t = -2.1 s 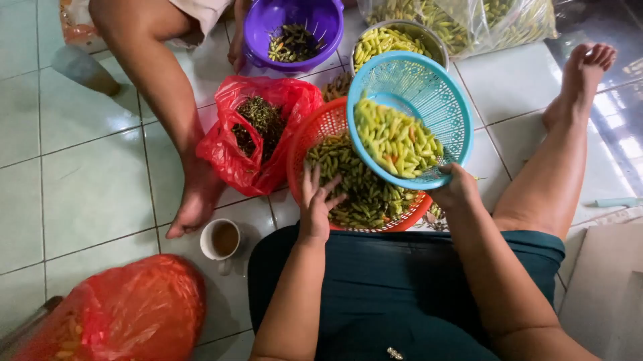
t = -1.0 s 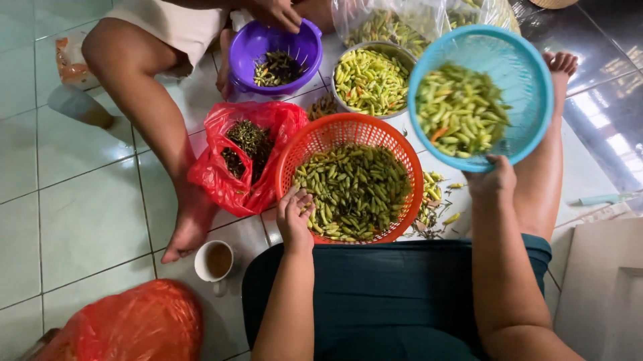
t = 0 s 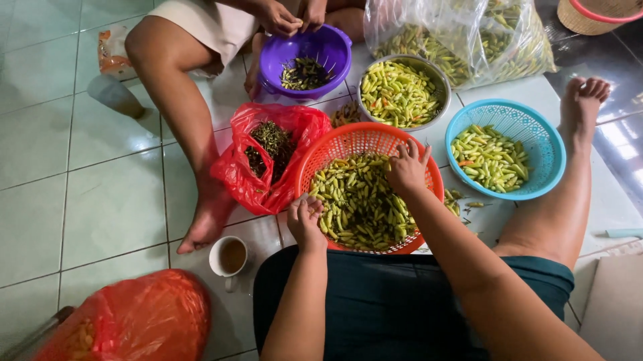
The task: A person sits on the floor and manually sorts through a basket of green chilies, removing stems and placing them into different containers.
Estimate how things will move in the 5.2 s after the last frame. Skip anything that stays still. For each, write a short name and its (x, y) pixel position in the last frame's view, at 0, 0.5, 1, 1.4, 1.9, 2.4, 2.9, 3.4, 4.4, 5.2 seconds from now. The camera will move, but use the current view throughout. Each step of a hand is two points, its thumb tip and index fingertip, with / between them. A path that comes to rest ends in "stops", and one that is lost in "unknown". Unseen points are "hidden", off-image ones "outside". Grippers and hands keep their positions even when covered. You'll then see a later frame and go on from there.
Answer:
left hand: (302, 200)/(304, 195) (348, 200)/(343, 193) (357, 214)/(356, 215) (356, 215)/(355, 216) (354, 212)/(353, 214) (341, 206)/(347, 207) (362, 214)/(366, 212) (364, 219)/(361, 220) (354, 212)/(358, 216) (354, 210)/(357, 213)
right hand: (386, 171)/(391, 164) (369, 202)/(367, 191) (361, 219)/(362, 215) (362, 217)/(365, 219) (364, 215)/(368, 217) (403, 190)/(413, 185) (377, 203)/(379, 199) (363, 215)/(367, 214) (385, 204)/(388, 196) (375, 194)/(372, 187)

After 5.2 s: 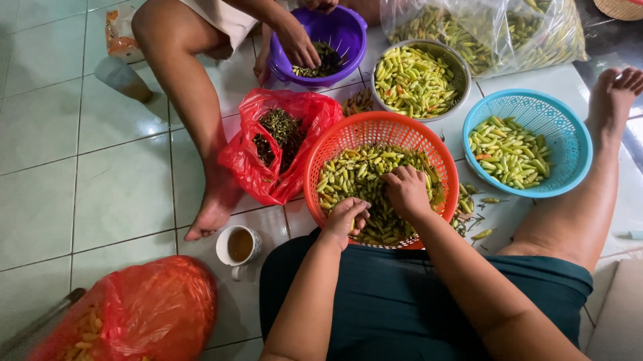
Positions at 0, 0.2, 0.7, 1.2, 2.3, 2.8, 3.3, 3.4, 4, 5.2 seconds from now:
handful of green chilies: (356, 221) (356, 220) (355, 219) (353, 219) (350, 211) (351, 215) (348, 215) (346, 214) (346, 212) (353, 216)
left hand: (365, 203)/(368, 205) (365, 202)/(366, 203) (363, 200)/(365, 200) (364, 198)/(362, 200) (363, 200)/(358, 201) (351, 206)/(353, 200) (350, 196)/(355, 198) (348, 196)/(352, 198) (348, 193)/(352, 195) (361, 200)/(359, 203)
right hand: (387, 186)/(385, 179) (380, 189)/(382, 186) (388, 183)/(386, 170) (379, 183)/(382, 180) (373, 191)/(378, 193) (402, 189)/(400, 183) (390, 175)/(391, 175) (387, 154)/(389, 155) (397, 176)/(395, 168) (370, 199)/(373, 196)

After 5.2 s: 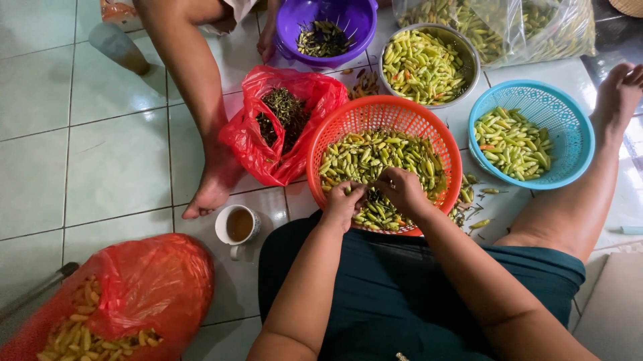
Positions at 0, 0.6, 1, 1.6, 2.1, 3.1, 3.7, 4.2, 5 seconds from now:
handful of green chilies: (356, 202) (349, 200) (342, 193) (355, 201) (360, 200) (351, 205) (352, 201) (361, 206) (359, 208)
left hand: (365, 186)/(363, 189) (352, 178)/(353, 182) (339, 171)/(341, 177) (360, 179)/(361, 184) (381, 198)/(377, 195) (362, 189)/(355, 195) (361, 187)/(361, 186) (377, 199)/(374, 200) (369, 191)/(368, 202)
right hand: (374, 185)/(377, 182) (372, 148)/(374, 146) (378, 145)/(374, 138) (375, 177)/(375, 176) (380, 186)/(384, 192) (386, 198)/(394, 193) (389, 197)/(392, 190) (378, 195)/(383, 199) (423, 174)/(428, 168)

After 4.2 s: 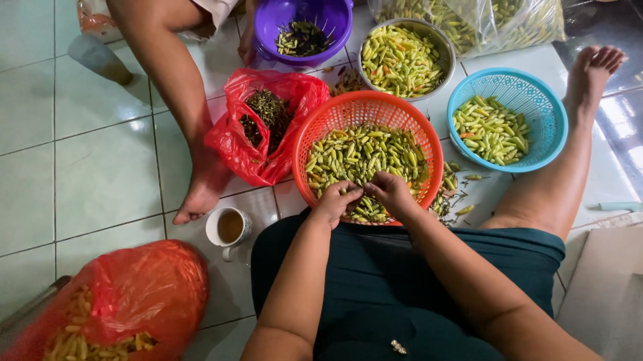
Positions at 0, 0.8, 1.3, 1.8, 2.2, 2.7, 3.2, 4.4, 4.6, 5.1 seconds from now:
right hand: (363, 187)/(369, 191) (408, 165)/(412, 159) (378, 177)/(383, 174) (362, 180)/(370, 183) (410, 167)/(410, 167) (357, 187)/(361, 179) (360, 186)/(363, 187) (361, 188)/(364, 189) (377, 174)/(380, 177) (390, 178)/(397, 173)

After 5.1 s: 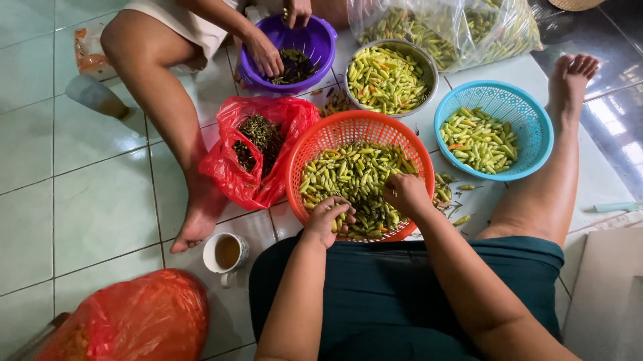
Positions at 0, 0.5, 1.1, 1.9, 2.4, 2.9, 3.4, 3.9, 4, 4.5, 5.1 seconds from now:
handful of green chilies: (341, 220) (338, 218) (345, 218) (345, 216) (340, 221) (335, 218) (336, 220) (333, 211) (333, 211) (328, 210) (328, 207)
left hand: (349, 205)/(348, 204) (347, 200)/(344, 204) (352, 207)/(353, 205) (362, 211)/(355, 208) (351, 202)/(349, 205) (345, 199)/(342, 195) (350, 202)/(343, 199) (340, 194)/(340, 193) (341, 194)/(339, 194) (328, 192)/(328, 194) (331, 190)/(331, 191)
right hand: (383, 193)/(389, 188) (355, 206)/(357, 200) (390, 181)/(392, 163) (362, 210)/(368, 211) (385, 183)/(384, 160) (365, 193)/(364, 188) (359, 204)/(365, 205) (346, 203)/(352, 205) (347, 205)/(353, 205) (359, 187)/(366, 181) (342, 183)/(347, 179)

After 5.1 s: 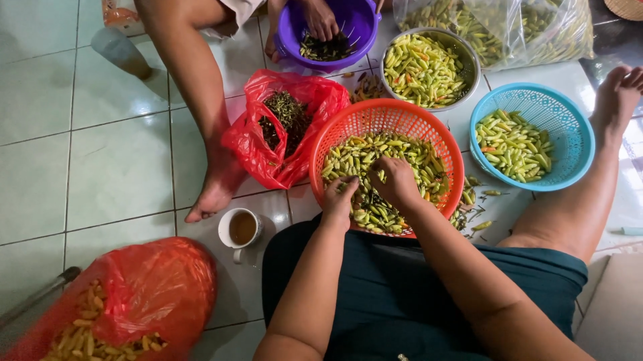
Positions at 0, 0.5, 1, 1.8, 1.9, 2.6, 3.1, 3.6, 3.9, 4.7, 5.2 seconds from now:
handful of green chilies: (349, 196) (351, 199) (343, 194) (516, 141) hidden hidden hidden hidden hidden hidden hidden
left hand: (354, 179)/(353, 179) (359, 180)/(357, 185) (356, 183)/(353, 189) (526, 103)/(503, 120) (507, 93)/(497, 106) (284, 177)/(289, 169) (290, 168)/(296, 166) (323, 171)/(339, 167) (345, 188)/(354, 182) (355, 196)/(353, 196) (351, 195)/(350, 197)
right hand: (366, 173)/(372, 169) (370, 185)/(372, 183) (376, 182)/(382, 191) (624, 81)/(638, 91) outside (363, 182)/(363, 172) (324, 178)/(324, 169) (349, 184)/(350, 171) (368, 196)/(360, 184) (367, 207)/(365, 196) (374, 191)/(371, 182)

